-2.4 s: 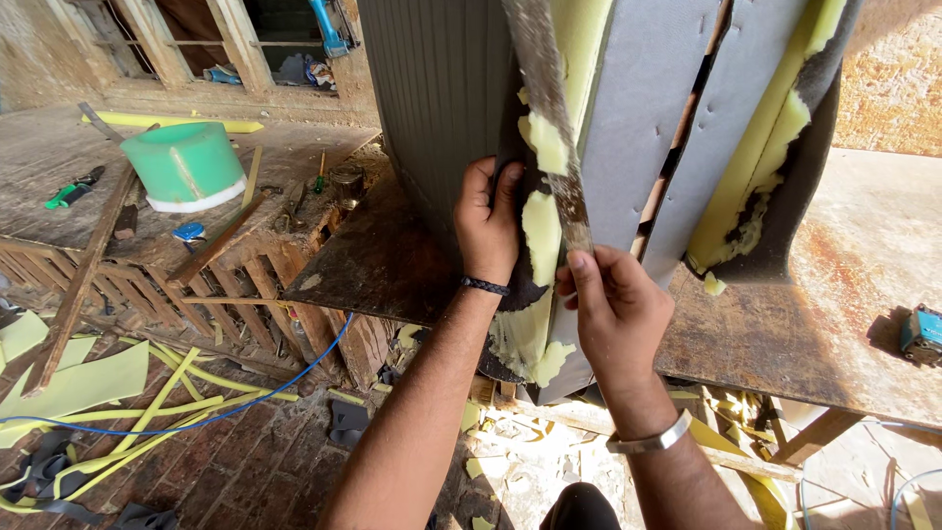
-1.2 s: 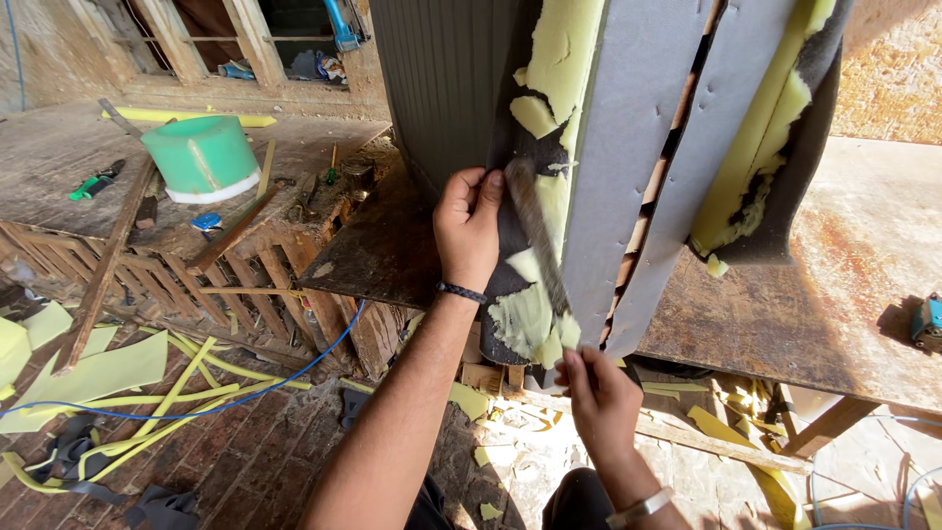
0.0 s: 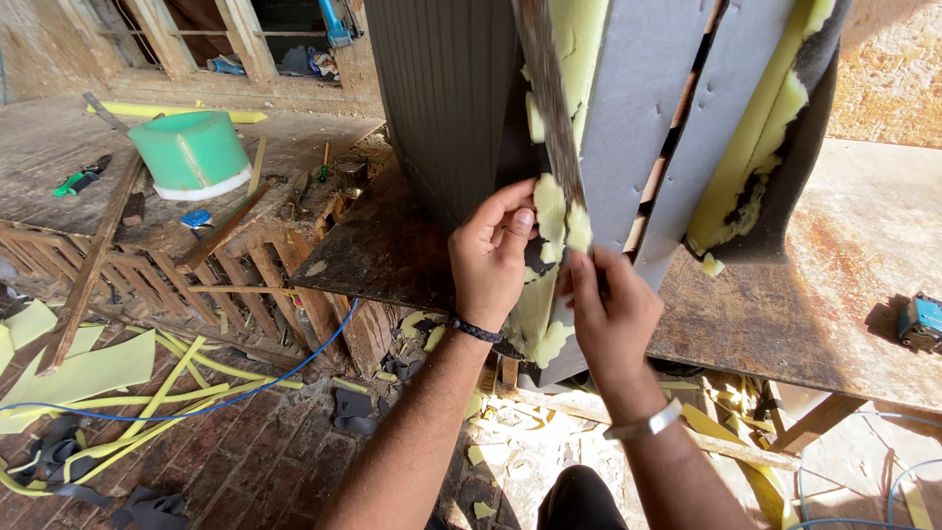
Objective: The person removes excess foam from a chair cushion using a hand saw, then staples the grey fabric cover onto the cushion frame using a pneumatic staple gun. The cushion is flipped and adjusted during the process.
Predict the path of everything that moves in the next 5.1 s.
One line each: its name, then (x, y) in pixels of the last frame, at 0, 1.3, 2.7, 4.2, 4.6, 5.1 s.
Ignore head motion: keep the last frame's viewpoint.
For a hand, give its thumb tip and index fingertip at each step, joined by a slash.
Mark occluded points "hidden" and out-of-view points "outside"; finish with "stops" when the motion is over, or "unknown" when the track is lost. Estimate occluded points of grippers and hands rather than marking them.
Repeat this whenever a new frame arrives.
long metal saw blade: (556, 125) (517, 127) outside (586, 21) (569, 3) (572, 64)
left hand: (530, 209)/(532, 184) (523, 200)/(517, 203) (572, 14)/outside (551, 64)/(545, 68) (543, 65)/(539, 67) (532, 74)/(531, 76)
right hand: (578, 269)/(579, 270) (567, 283)/(574, 282) (602, 153)/(639, 96) (614, 199)/(638, 144) (606, 205)/(628, 154) (598, 237)/(621, 189)

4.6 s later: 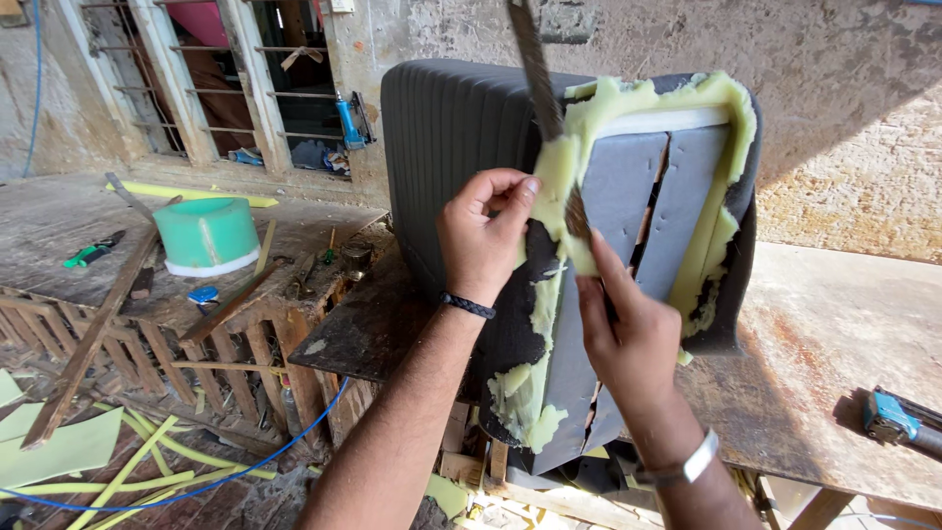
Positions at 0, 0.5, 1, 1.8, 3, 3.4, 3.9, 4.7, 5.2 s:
long metal saw blade: (553, 140) (558, 183) (556, 230) (541, 353) (586, 271) (537, 209) (557, 364) (652, 453) (758, 136)
left hand: (534, 183)/(530, 183) (524, 189)/(523, 189) (517, 198)/(517, 197) (542, 225)/(499, 183) (541, 196)/(534, 193) (524, 201)/(518, 214) (491, 276)/(486, 273) (466, 477)/(462, 454) (525, 253)/(509, 220)
right hand: (589, 297)/(605, 255) (582, 325)/(601, 283) (576, 362)/(592, 318) (563, 456)/(576, 416) (594, 416)/(620, 374) (572, 345)/(587, 304) (593, 486)/(609, 450) (629, 506)/(636, 498) (693, 265)/(689, 254)

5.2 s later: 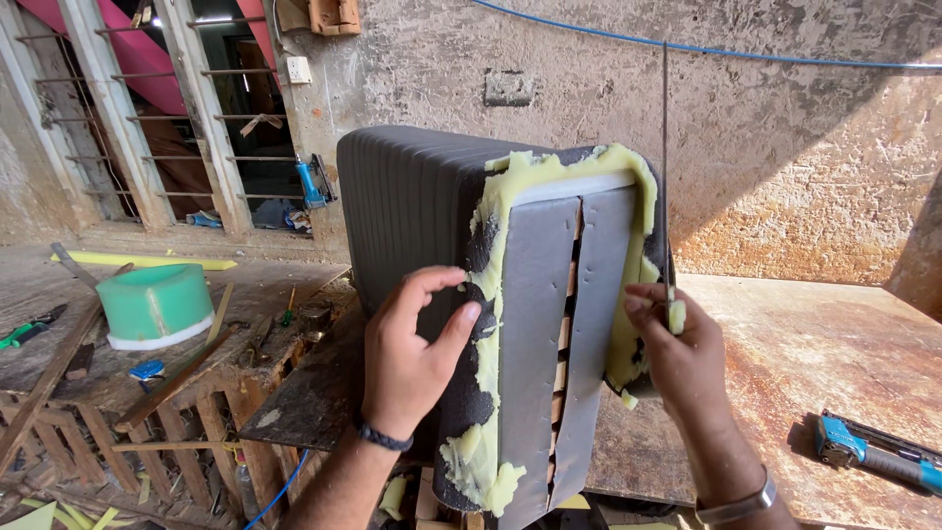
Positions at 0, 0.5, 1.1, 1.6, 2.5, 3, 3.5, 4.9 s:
grey upholstered chair cushion: (493, 302) (493, 302) (493, 302) (497, 299) (264, 370) (368, 371) (400, 355) (483, 376)
long metal saw blade: (667, 191) (646, 118) (671, 404) (632, 431) stops
left hand: (469, 310)/(452, 279) (493, 151)/(499, 150) (441, 214)/(424, 184) (532, 174)/(544, 173) (145, 432)/(144, 419) (232, 512)/(236, 499) (259, 440)/(248, 437) (309, 466)/(336, 448)
right hand: (635, 307)/(631, 297) (661, 237)/(630, 247) (661, 418)/(676, 416) (631, 215)/(624, 200) (269, 378)/(233, 322) outside/(293, 506) (540, 335)/(566, 346) (628, 405)/(672, 410)

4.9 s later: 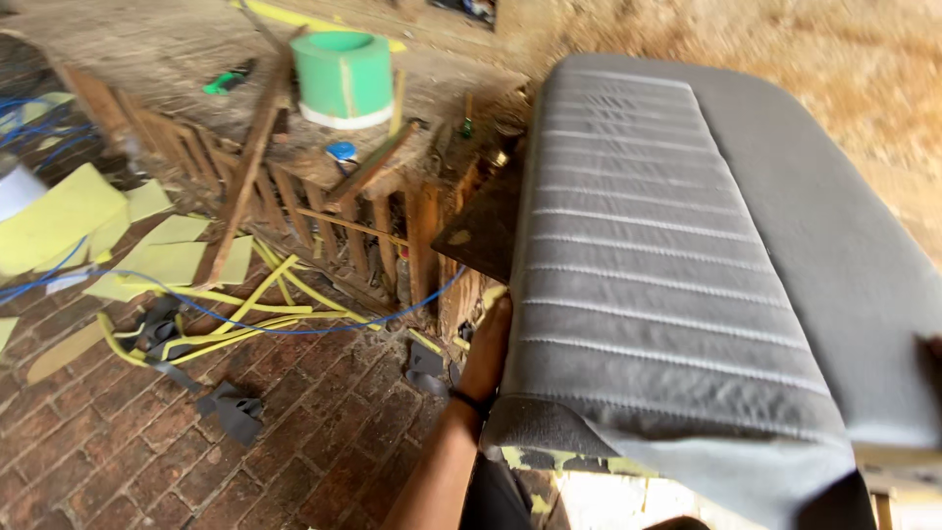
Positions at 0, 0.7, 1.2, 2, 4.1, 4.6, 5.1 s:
grey upholstered chair cushion: (699, 265) (674, 269) (683, 241) stops
blue pneumatic staple gun: outside outside outside outside (781, 269) stops
left hand: (504, 303)/(517, 289) (438, 329)/(457, 292) unknown
right hand: (858, 349)/(911, 372) (893, 363)/outside outside outside (567, 368)/(615, 323) unknown

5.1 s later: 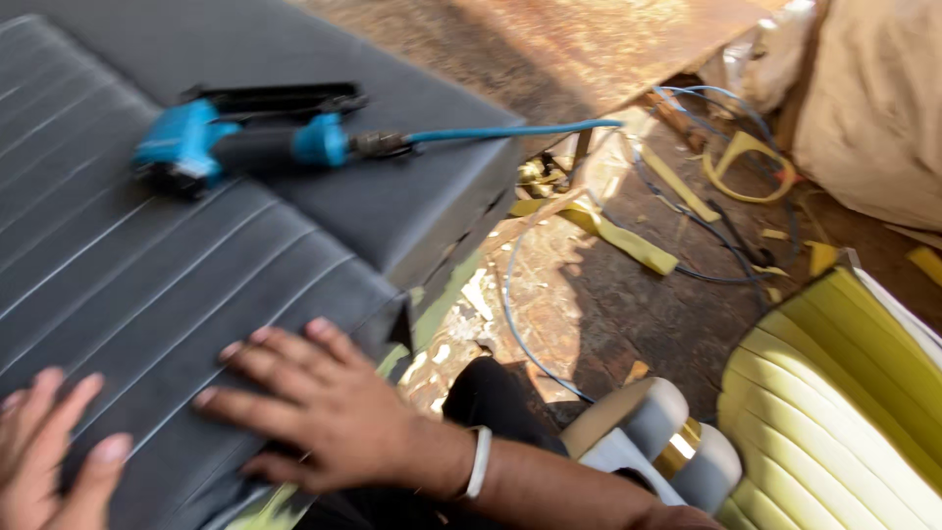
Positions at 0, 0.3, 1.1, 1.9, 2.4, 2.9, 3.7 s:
blue pneumatic staple gun: (247, 140) (247, 140) (247, 140) (247, 140) (247, 140) (306, 272) (380, 437)
left hand: (135, 440)/(109, 383) (225, 499)/(202, 417) outside (236, 488)/(94, 474) (271, 452)/(154, 413) (267, 445)/(158, 402) (267, 453)/(144, 414)
right hand: (251, 461)/(203, 391) (302, 412)/(279, 347) (350, 390)/(340, 340) (306, 422)/(304, 418) (325, 491)/(324, 484) unknown

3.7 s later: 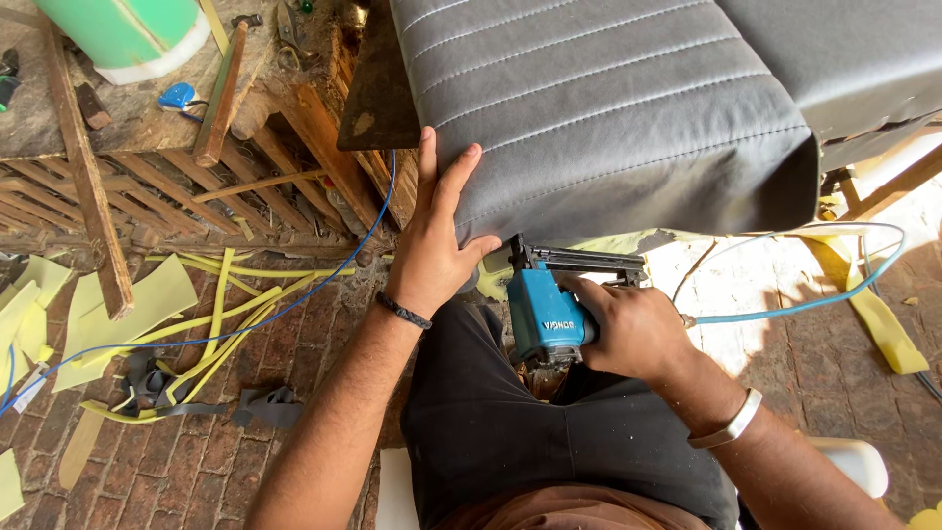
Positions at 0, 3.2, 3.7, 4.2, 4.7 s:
blue pneumatic staple gun: (574, 302) hidden outside stops
left hand: (503, 248)/(476, 148) (818, 118)/(803, 107) (764, 141)/(760, 150) (744, 160)/(807, 41) (719, 143)/(768, 42)
right hand: (595, 340)/(563, 275) (816, 153)/(789, 141) (812, 221)/(755, 205) (714, 188)/(685, 205) (711, 188)/(697, 196)

